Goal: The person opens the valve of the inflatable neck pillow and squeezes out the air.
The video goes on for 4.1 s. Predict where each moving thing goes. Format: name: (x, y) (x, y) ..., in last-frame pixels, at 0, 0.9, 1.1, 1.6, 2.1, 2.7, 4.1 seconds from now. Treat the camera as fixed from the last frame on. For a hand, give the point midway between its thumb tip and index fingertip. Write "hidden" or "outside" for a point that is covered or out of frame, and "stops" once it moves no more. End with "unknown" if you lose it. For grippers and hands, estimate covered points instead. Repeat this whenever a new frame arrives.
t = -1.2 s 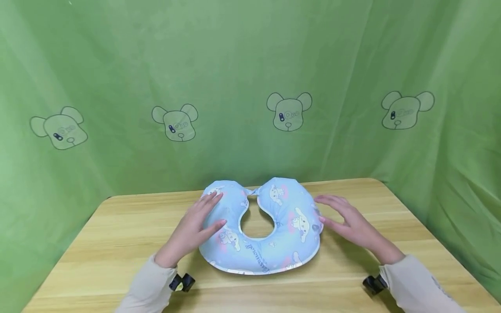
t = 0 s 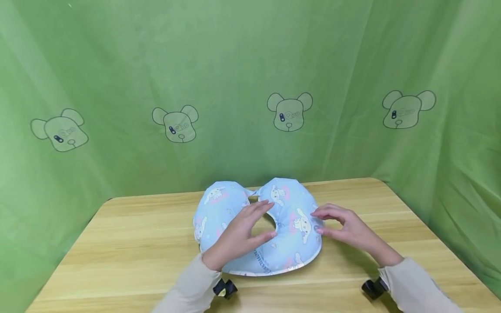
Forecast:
left hand: (286, 217) (322, 223) (326, 224) (326, 223) (328, 226) stops

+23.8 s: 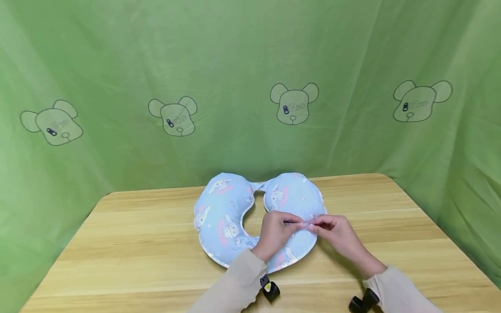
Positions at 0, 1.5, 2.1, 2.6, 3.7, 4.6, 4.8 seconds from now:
left hand: (316, 221) (314, 229) (313, 230) (313, 230) (310, 225) (237, 193) (234, 189)

